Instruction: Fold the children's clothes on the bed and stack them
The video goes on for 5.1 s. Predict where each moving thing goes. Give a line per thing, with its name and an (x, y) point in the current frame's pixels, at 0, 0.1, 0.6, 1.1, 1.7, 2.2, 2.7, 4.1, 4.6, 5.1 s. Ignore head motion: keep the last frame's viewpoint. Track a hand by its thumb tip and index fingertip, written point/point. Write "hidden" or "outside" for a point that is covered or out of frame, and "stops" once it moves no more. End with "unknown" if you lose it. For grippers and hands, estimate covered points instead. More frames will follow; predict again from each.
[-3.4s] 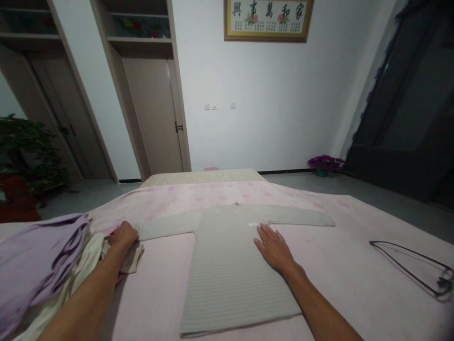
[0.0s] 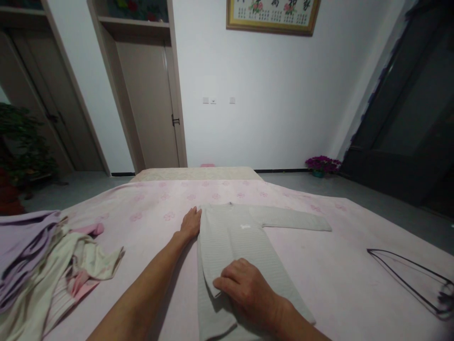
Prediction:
light gray ribbed long-sleeve shirt: (238, 252) (238, 253) (237, 254) (236, 257) (237, 256) (238, 259) (236, 262) (237, 260) (238, 261) (240, 267)
left hand: (202, 217)/(203, 210) (202, 216)/(203, 211) (195, 215)/(195, 207) (205, 233)/(204, 221) (213, 223)/(210, 212) (210, 221)/(210, 211) (202, 242)/(199, 224) (236, 292)/(241, 267) (225, 250)/(226, 237) (214, 232)/(213, 227)
right hand: (225, 287)/(219, 288) (224, 292)/(216, 293) (226, 299)/(216, 295) (222, 307)/(216, 307) (217, 321)/(212, 311) outside/(220, 339) outside (322, 224)/(330, 225) (275, 209)/(274, 205) (269, 234)/(261, 226)

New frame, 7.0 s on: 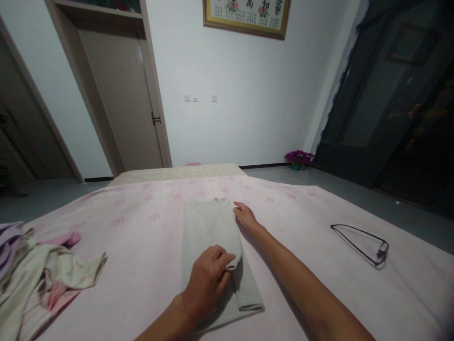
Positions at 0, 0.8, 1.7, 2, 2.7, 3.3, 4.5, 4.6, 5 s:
light gray ribbed long-sleeve shirt: (213, 242) (212, 243) (212, 244) (211, 244) (218, 245) (216, 244) (211, 250) stops
left hand: (223, 270)/(235, 260) (222, 261)/(235, 251) (243, 292)/(245, 289) (244, 300)/(245, 289) (217, 228)/(220, 225) (208, 223)/(213, 221) (204, 279)/(210, 279) (203, 288)/(210, 289) (207, 295)/(215, 290)
right hand: (233, 209)/(232, 202) (225, 205)/(221, 200) (222, 204)/(222, 203) (230, 199)/(228, 195) (229, 205)/(226, 201) (230, 207)/(225, 201) (224, 248)/(216, 237) (221, 254)/(215, 249) (218, 266)/(209, 258)

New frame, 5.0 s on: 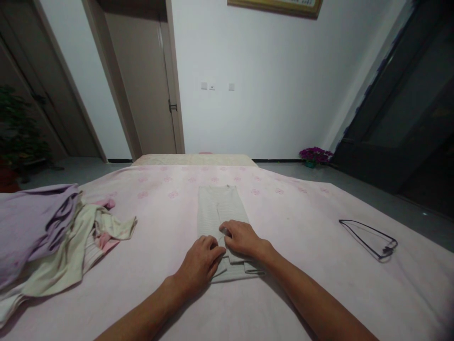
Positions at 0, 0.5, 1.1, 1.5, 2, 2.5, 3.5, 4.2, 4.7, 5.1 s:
left hand: (220, 256)/(226, 255) (214, 259)/(223, 257) (212, 253)/(222, 253) (205, 245)/(215, 244) (223, 263)/(232, 258) (222, 264)/(232, 257) (222, 261)/(229, 259) (216, 251)/(223, 251) (223, 259)/(231, 255) (223, 258)/(232, 255)
right hand: (229, 238)/(222, 231) (227, 227)/(220, 222) (231, 233)/(222, 228) (250, 251)/(233, 248) (237, 225)/(229, 224) (223, 206)/(219, 208) (221, 219)/(221, 207) (229, 220)/(226, 209) (233, 228)/(229, 220) (231, 195)/(236, 188)

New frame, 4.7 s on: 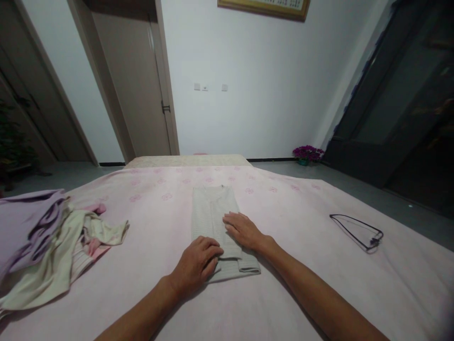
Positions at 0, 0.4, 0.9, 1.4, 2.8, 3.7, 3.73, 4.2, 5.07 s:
left hand: (216, 259)/(224, 255) (217, 258)/(225, 254) (216, 256)/(225, 252) (212, 253)/(222, 251) (186, 259)/(196, 250) (196, 250)/(204, 247) (196, 251)/(203, 248) (189, 237)/(192, 246) (186, 231)/(185, 220)
right hand: (227, 228)/(223, 220) (225, 194)/(230, 187) (219, 196)/(224, 190) (223, 205)/(227, 196) (248, 246)/(238, 244) (241, 249)/(232, 237) (241, 249)/(232, 238) (242, 232)/(239, 238) (235, 221)/(233, 216)

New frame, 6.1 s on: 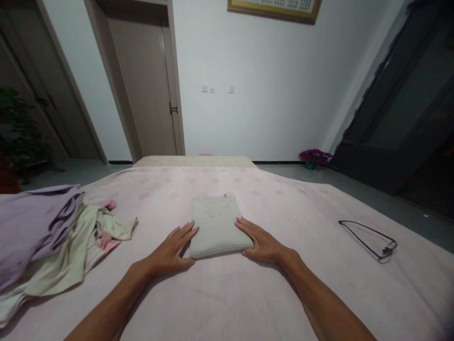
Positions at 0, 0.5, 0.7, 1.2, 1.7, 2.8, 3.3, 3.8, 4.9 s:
light gray ribbed long-sleeve shirt: (218, 225) (218, 223) (220, 226) (219, 230) (220, 226) (217, 210) (218, 206) (218, 213) (216, 214)
left hand: (189, 262)/(197, 229) (191, 246)/(202, 229) (191, 244)/(202, 235) (185, 260)/(203, 233) (192, 239)/(201, 229) (197, 207)/(192, 212) (197, 203)/(196, 203) (187, 211)/(191, 210) (195, 215)/(190, 220)
right hand: (246, 254)/(236, 224) (251, 239)/(238, 225) (251, 240)/(240, 227) (244, 238)/(238, 227) (241, 234)/(236, 227) (235, 205)/(241, 203) (238, 205)/(237, 203) (247, 210)/(242, 208) (238, 213)/(239, 210)

